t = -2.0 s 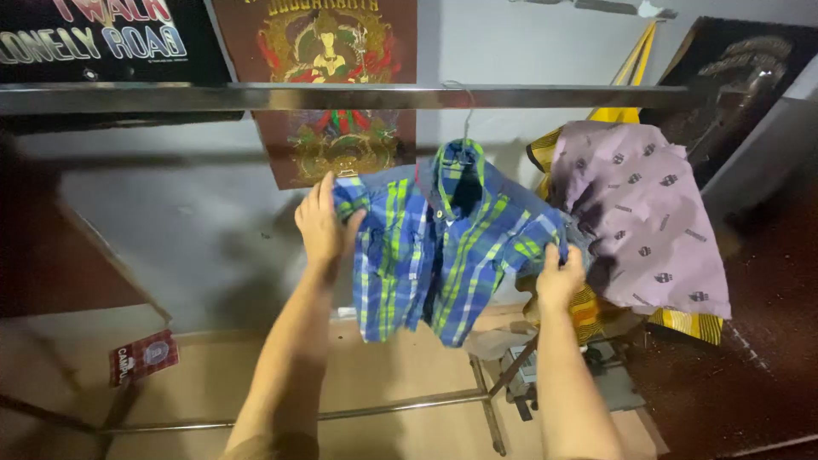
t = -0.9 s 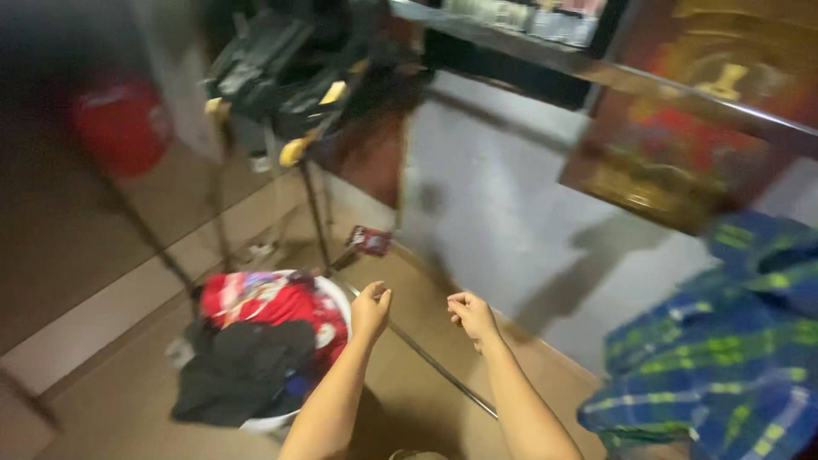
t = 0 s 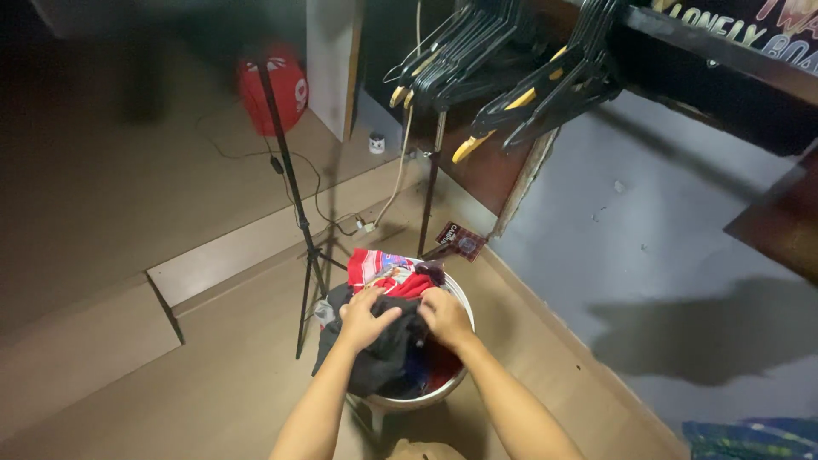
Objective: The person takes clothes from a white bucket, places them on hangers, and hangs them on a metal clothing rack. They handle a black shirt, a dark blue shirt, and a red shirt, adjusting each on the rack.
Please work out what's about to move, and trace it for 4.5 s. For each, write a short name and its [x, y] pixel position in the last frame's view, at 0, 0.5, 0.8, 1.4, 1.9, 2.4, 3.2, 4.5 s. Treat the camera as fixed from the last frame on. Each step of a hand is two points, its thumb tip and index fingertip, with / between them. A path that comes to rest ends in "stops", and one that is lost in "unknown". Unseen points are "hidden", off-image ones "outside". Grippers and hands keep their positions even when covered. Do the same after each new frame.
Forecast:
black shorts with gray waistband: [377, 348] [405, 301] [431, 299] [499, 295] [563, 312] [642, 345] [603, 361] [602, 378]
left hand: [400, 309]/[386, 290] [385, 256]/[382, 237] [382, 241]/[420, 245] [506, 276]/[490, 238] [598, 295]/[623, 294] [585, 268]/[592, 265] [603, 287]/[600, 285] [558, 290]/[555, 283]
right hand: [418, 306]/[420, 306] [457, 259]/[453, 233] [464, 260]/[464, 248] [533, 258]/[540, 241] [627, 309]/[661, 271] [789, 371]/[787, 363] [708, 344]/[712, 328] [736, 413]/[726, 389]

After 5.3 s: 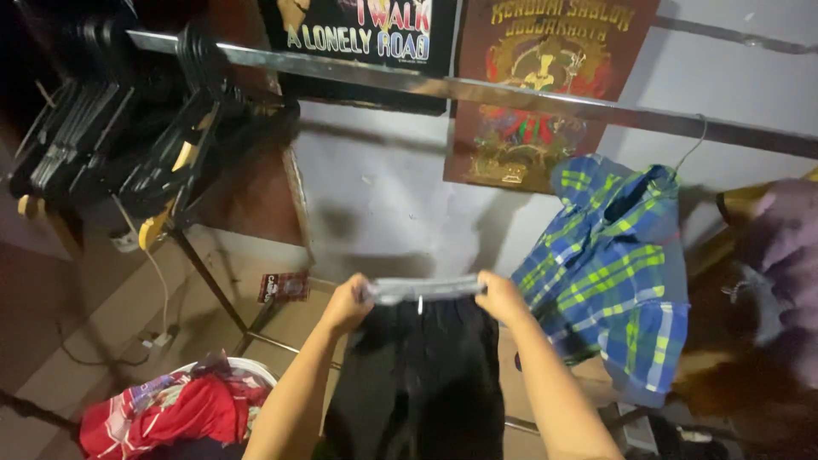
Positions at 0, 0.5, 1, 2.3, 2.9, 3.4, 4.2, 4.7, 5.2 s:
black shorts with gray waistband: [419, 371] [431, 321] [429, 343] [442, 350] [448, 370] [447, 389] [539, 429] [616, 459] [618, 453]
left hand: [373, 303]/[371, 291] [403, 285]/[402, 271] [408, 312]/[410, 329] [424, 282]/[413, 256] [442, 304]/[445, 300] [497, 365]/[485, 381] [533, 354]/[547, 344] [597, 381]/[611, 375] [648, 390]/[669, 391]
right hand: [477, 298]/[478, 286] [507, 272]/[509, 230] [481, 256]/[453, 261] [494, 340]/[485, 340] [472, 373]/[466, 373] [484, 396]/[505, 376] [579, 408]/[591, 407] [652, 442]/[652, 435] outside

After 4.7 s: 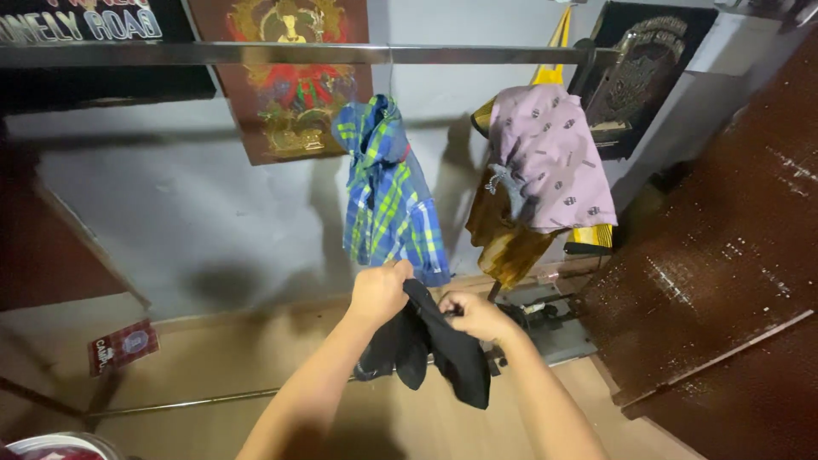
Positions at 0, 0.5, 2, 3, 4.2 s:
black shorts with gray waistband: [424, 342] [419, 337] [460, 324] [363, 318] [397, 204]
left hand: [397, 289]/[403, 280] [425, 279]/[435, 272] [402, 304]/[396, 299] [352, 241]/[359, 244] [393, 170]/[392, 154]
right hand: [446, 318]/[446, 313] [455, 328]/[459, 325] [532, 251]/[529, 238] [421, 287]/[416, 259] [447, 98]/[453, 110]

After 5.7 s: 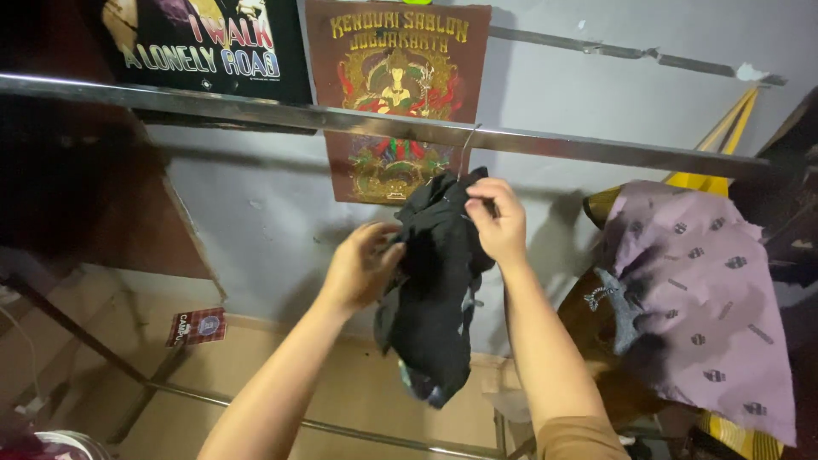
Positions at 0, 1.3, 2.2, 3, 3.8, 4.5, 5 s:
blue and green plaid shirt on a hanger: [419, 381] [512, 355] [479, 348] [485, 339] [528, 331] [505, 339] [505, 339]
black shorts with gray waistband: [435, 281] [586, 283] [529, 265] [525, 260] [584, 277] [579, 274] [575, 280]
left hand: [401, 248]/[400, 232] [514, 252]/[514, 236] [486, 241]/[485, 244] [420, 200]/[415, 223] [609, 230]/[584, 202] [565, 281]/[561, 277] [534, 267]/[529, 267]
right hand: [468, 197]/[468, 191] [628, 249]/[624, 237] [575, 238]/[568, 229] [608, 241]/[601, 233] [640, 269]/[635, 271] [629, 346]/[622, 376] [679, 376]/[675, 386]

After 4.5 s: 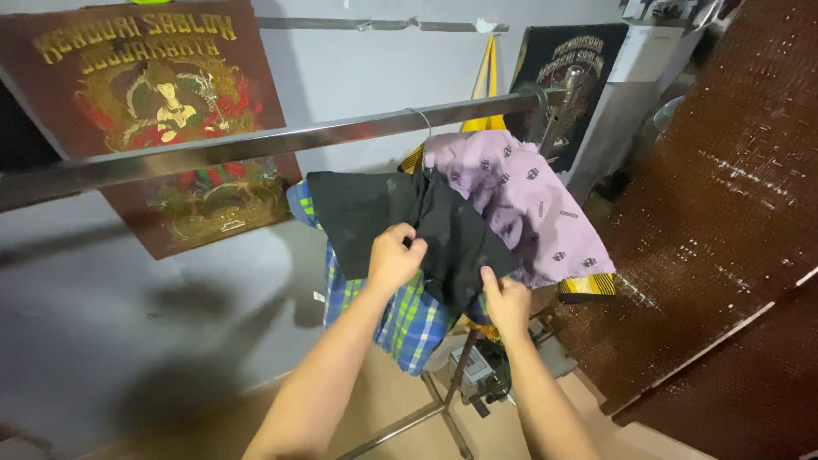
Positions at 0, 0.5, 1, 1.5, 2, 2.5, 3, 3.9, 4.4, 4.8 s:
blue and green plaid shirt on a hanger: [390, 313] [390, 313] [390, 313] [410, 322] [418, 326] [418, 326] hidden hidden hidden hidden
black shorts with gray waistband: [428, 230] [428, 235] [420, 239] [437, 235] [445, 243] [445, 243] hidden hidden hidden hidden
left hand: [420, 241]/[416, 239] [391, 240]/[387, 242] [394, 244]/[390, 240] [369, 267]/[366, 268] [301, 360]/[296, 356] outside outside outside outside outside
right hand: [485, 270]/[490, 295] [522, 273]/[523, 281] [475, 248]/[481, 237] [507, 245]/[518, 230] [364, 327]/[362, 320] [280, 382]/[276, 374] outside outside outside outside

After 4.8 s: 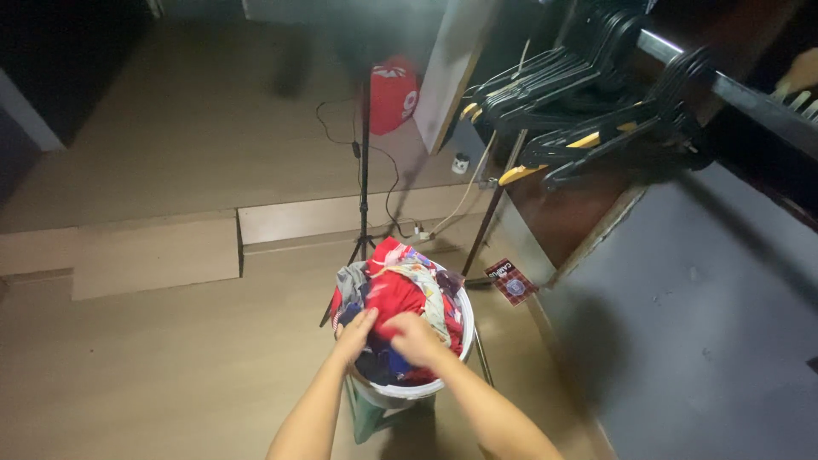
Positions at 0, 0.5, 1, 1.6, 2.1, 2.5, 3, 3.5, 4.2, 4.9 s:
bright red shirt with white trim: [395, 294] [390, 314] [360, 252] [395, 243] [386, 278] [355, 259] stops
navy garment with bright blue patch: [386, 360] [386, 360] [386, 360] [386, 360] [386, 360] [386, 360] [386, 360] [401, 326] [451, 282] [559, 310]
white patterned garment: [432, 296] [425, 289] [445, 290] [422, 301] [441, 292] [403, 290] [396, 276] [383, 274] stops
dark red printed garment: [450, 335] [450, 335] [450, 335] [450, 335] [450, 335] [437, 338] [435, 334] [439, 333] [419, 353] [419, 353]
left hand: [377, 305]/[374, 310] [387, 317]/[374, 314] [333, 231]/[342, 227] [367, 229]/[372, 222] [373, 275]/[367, 267] [379, 305]/[386, 294] [377, 308]/[383, 286] [394, 328]/[398, 316] [395, 310]/[388, 304] [487, 281]/[483, 265]
right hand: [392, 339]/[380, 329] [452, 307]/[448, 294] [447, 300]/[441, 290] [435, 258]/[437, 236] [432, 329]/[438, 298] [440, 305]/[438, 298] [449, 307]/[450, 297] [449, 295]/[444, 274] [488, 269]/[484, 260] [568, 297]/[582, 274]

